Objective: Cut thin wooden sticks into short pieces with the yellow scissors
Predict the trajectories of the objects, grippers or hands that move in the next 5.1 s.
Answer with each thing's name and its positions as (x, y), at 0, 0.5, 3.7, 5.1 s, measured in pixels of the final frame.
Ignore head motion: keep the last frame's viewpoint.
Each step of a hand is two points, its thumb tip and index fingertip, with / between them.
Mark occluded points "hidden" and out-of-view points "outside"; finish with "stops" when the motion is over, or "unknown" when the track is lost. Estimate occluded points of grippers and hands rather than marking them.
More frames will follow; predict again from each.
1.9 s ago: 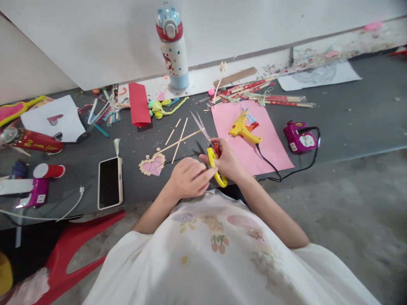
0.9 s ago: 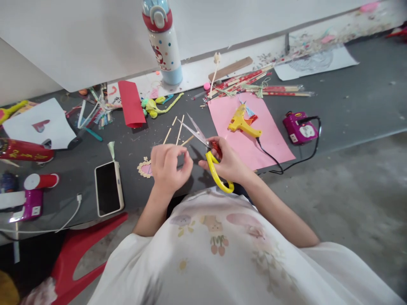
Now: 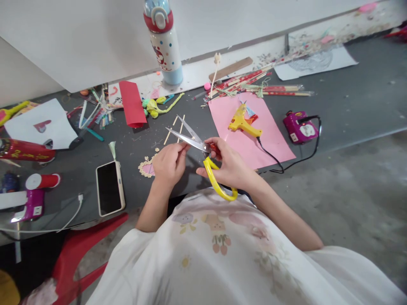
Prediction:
yellow and red scissors: (206, 152) (207, 152) (199, 147) (208, 151)
left hand: (185, 149)/(186, 147) (185, 146)/(186, 145) (208, 160)/(199, 178) (189, 150)/(192, 152)

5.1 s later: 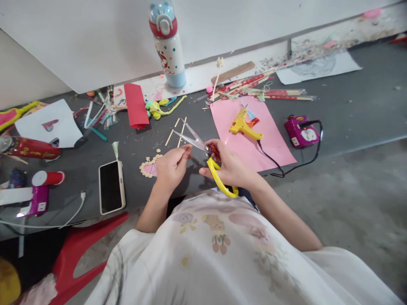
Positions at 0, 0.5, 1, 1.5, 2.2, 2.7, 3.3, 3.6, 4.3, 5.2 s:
long thin wooden stick: (189, 147) (189, 146) (173, 150) (173, 147) (175, 146) (188, 143) (190, 147) (191, 144) (171, 147) (168, 148)
left hand: (189, 151)/(192, 153) (188, 151)/(191, 154) (211, 161)/(199, 172) (219, 164)/(207, 179) (200, 154)/(190, 169) (187, 150)/(190, 144) (191, 149)/(194, 151) (192, 149)/(193, 153) (224, 167)/(211, 180) (222, 169)/(214, 182)
right hand: (199, 172)/(206, 147) (202, 167)/(206, 150) (202, 160)/(203, 147) (204, 158)/(205, 145) (202, 157)/(205, 144) (200, 167)/(205, 145) (200, 170)/(205, 145) (200, 165)/(205, 148) (197, 157)/(201, 145) (201, 158)/(202, 146)

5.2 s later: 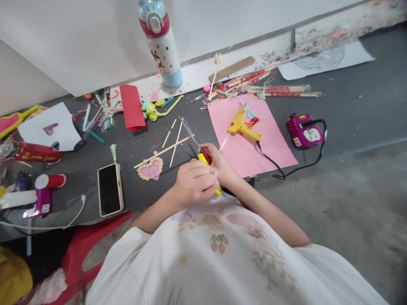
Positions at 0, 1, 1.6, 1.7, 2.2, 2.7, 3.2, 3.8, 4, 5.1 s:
yellow and red scissors: (200, 152) (205, 159) (206, 160) (206, 160) (205, 156) (206, 153) (211, 153) (211, 158) (211, 158) (204, 140)
long thin wooden stick: (163, 152) (184, 153) (186, 152) (186, 152) (171, 160) (172, 157) (175, 152) (192, 150) (192, 149) (171, 144)
left hand: (217, 175)/(208, 189) (185, 155)/(187, 160) (188, 156)/(188, 162) (188, 156)/(188, 160) (216, 177)/(203, 188) (224, 175)/(211, 190) (214, 169)/(204, 180) (188, 157)/(193, 149) (188, 156)/(193, 152) (213, 170)/(213, 168)
right hand: (197, 162)/(198, 148) (195, 177)/(203, 150) (197, 177)/(202, 153) (197, 175)/(203, 154) (197, 164)/(203, 151) (199, 163)/(204, 150) (202, 160)/(207, 148) (198, 176)/(207, 151) (197, 181)/(207, 149) (197, 152)/(204, 137)

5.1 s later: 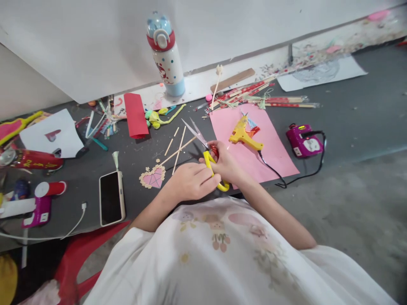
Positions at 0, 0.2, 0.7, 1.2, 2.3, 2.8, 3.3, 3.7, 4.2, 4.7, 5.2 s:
yellow and red scissors: (207, 150) (207, 149) (205, 147) (198, 150) stops
long thin wooden stick: (175, 153) (175, 154) (182, 141) (182, 144) (182, 144) (181, 146) (172, 149) stops
left hand: (217, 180)/(217, 179) (218, 179)/(216, 176) (185, 148)/(187, 142) (181, 145)/(183, 145) (181, 146)/(184, 147) (181, 147)/(184, 147) (181, 145)/(185, 149) (182, 144)/(185, 145) stops
right hand: (201, 161)/(207, 146) (200, 162)/(206, 146) (196, 160)/(204, 144) (190, 164)/(198, 144) (188, 166)/(198, 145) (190, 165)/(198, 147) (188, 168)/(197, 144) (189, 169)/(198, 145) (189, 167)/(198, 145) stops

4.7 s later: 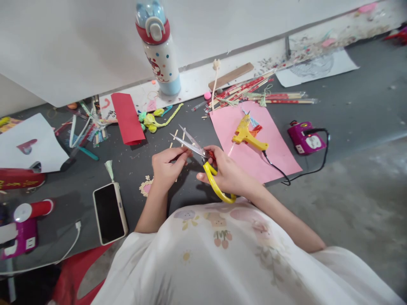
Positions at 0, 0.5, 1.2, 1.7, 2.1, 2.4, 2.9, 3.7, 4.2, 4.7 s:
long thin wooden stick: (178, 157) (179, 157) (186, 148) (167, 165) (167, 167) (175, 161) (189, 150) (189, 154) stops
left hand: (187, 152)/(190, 150) (188, 152)/(191, 151) (190, 156)/(192, 152) (244, 175)/(241, 172) (247, 176)/(245, 174) (226, 176)/(226, 176) (185, 161)/(190, 151) (189, 157)/(193, 159) (190, 159)/(194, 156) (190, 161)/(193, 157)
right hand: (198, 175)/(203, 151) (198, 174)/(204, 151) (197, 165)/(202, 152) (211, 159)/(208, 152) (219, 160)/(213, 155) unknown

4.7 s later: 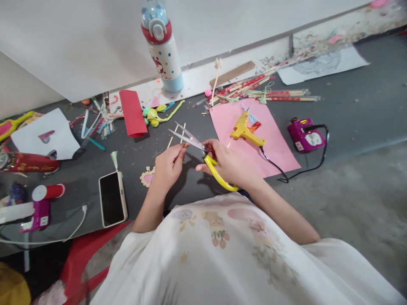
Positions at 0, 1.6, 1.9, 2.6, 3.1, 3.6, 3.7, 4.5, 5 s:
yellow and red scissors: (206, 152) (204, 141) (206, 141) (209, 142) (205, 145) (201, 146) (201, 146) (199, 157) (200, 158)
long thin wooden stick: (186, 146) hidden (170, 140) (170, 141) (170, 142) (165, 141) (166, 143) (178, 150) (178, 152)
left hand: (185, 151)/(189, 149) (224, 172)/(227, 172) (226, 173)/(226, 173) (213, 167)/(222, 159) (217, 174)/(206, 180) (216, 173)/(209, 180) (216, 174)/(209, 181) (179, 154)/(182, 149) (179, 153)/(184, 154)

